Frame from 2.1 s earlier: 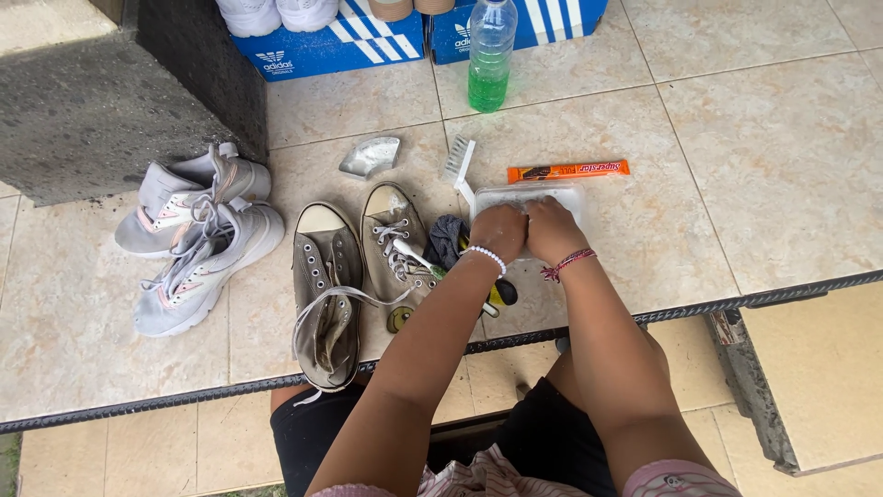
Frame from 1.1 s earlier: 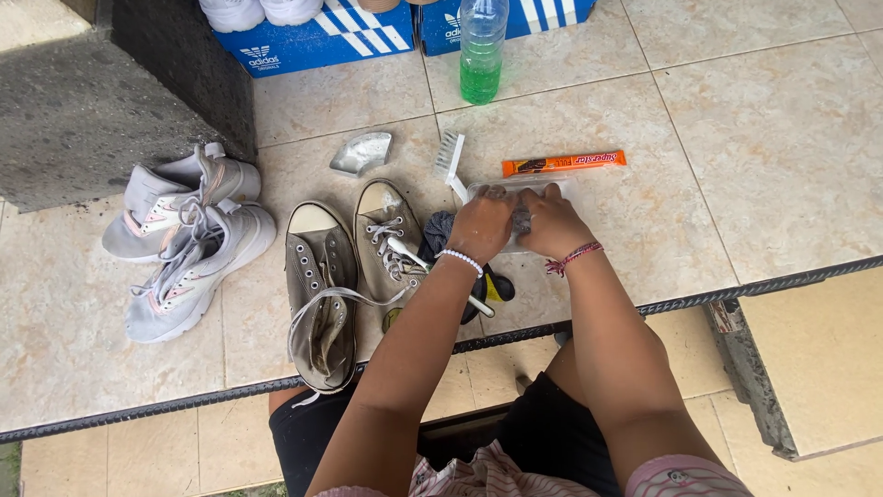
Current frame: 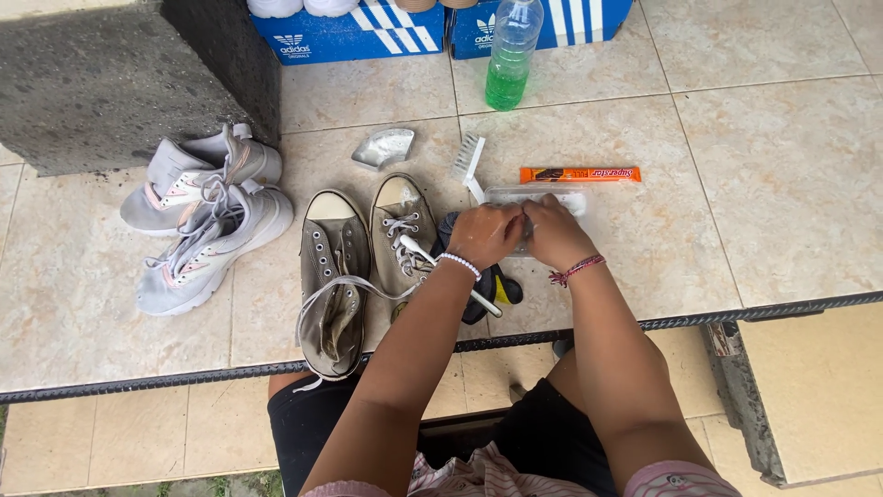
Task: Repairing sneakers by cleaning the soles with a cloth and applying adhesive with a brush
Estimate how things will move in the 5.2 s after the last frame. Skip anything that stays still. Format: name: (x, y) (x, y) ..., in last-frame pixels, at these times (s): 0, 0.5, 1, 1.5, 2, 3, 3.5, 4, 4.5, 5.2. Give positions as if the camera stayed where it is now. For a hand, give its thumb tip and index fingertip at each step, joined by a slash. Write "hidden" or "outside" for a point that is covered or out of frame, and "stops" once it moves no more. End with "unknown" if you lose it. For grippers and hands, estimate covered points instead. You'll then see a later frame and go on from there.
grey-white bundled shoelace: (527, 225) (535, 210) (525, 211) (529, 216) (526, 225) (528, 226) (537, 210) (526, 225) (537, 204) (532, 225)
right hand: (531, 238)/(528, 219) (527, 220)/(527, 197) (520, 213)/(520, 221) (525, 232)/(522, 217) (516, 246)/(519, 219) (527, 243)/(525, 215) (546, 211)/(530, 202) (522, 244)/(521, 211) (547, 204)/(531, 209) (536, 235)/(529, 221)

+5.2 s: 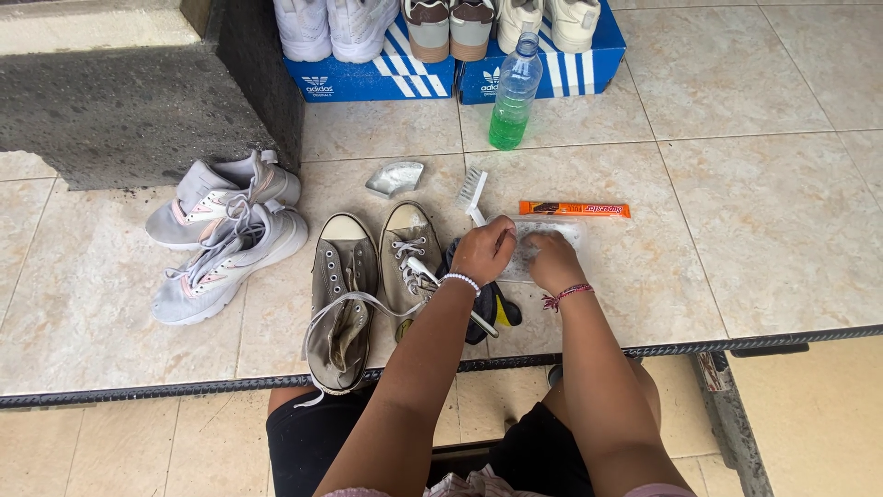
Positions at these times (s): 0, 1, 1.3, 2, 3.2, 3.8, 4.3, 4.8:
grey-white bundled shoelace: (528, 250) (527, 251) (534, 230) hidden (568, 216) hidden hidden hidden
right hand: (531, 258)/(526, 246) (522, 271)/(524, 244) (542, 233)/(521, 232) (547, 205)/(542, 226) (556, 200)/(558, 212) (550, 205)/(531, 237) (592, 197)/(572, 230) (569, 199)/(550, 244)

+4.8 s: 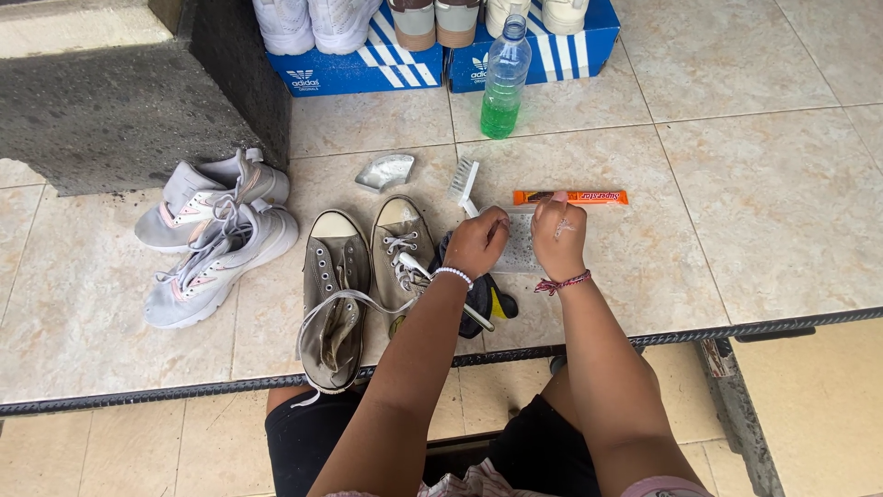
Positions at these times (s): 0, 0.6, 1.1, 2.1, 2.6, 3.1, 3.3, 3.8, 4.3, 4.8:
grey-white bundled shoelace: hidden (554, 196) (472, 213) (326, 208) (331, 219) stops
white and green toothbrush: (441, 287) (441, 287) (441, 287) (441, 287) (442, 282) (451, 269) stops
olive canvas high-top sneaker: (403, 266) (403, 266) (403, 266) (403, 266) (403, 266) (406, 267) (396, 275) (403, 268) (395, 273) (386, 280)
white scrub brush: (465, 188) (465, 188) (465, 188) (465, 188) (465, 188) (465, 188) (465, 188) (464, 185) (439, 177) (379, 149)
left hand: (502, 228)/(506, 227) (502, 223)/(507, 222) (492, 231)/(466, 193) (354, 250)/(336, 205) (427, 294)/(394, 251) (426, 325)/(422, 299) (390, 326)/(375, 334) (406, 325)/(394, 335) (398, 325)/(390, 339) (395, 328)/(385, 343)
right hand: (560, 189)/(542, 236) (547, 196)/(552, 184) (488, 225)/(484, 200) (465, 249)/(447, 241) (439, 277)/(442, 271) (443, 264)/(453, 261) (447, 255)/(457, 256) (472, 220)/(482, 210) (456, 203)/(468, 202) (410, 160)/(398, 148)

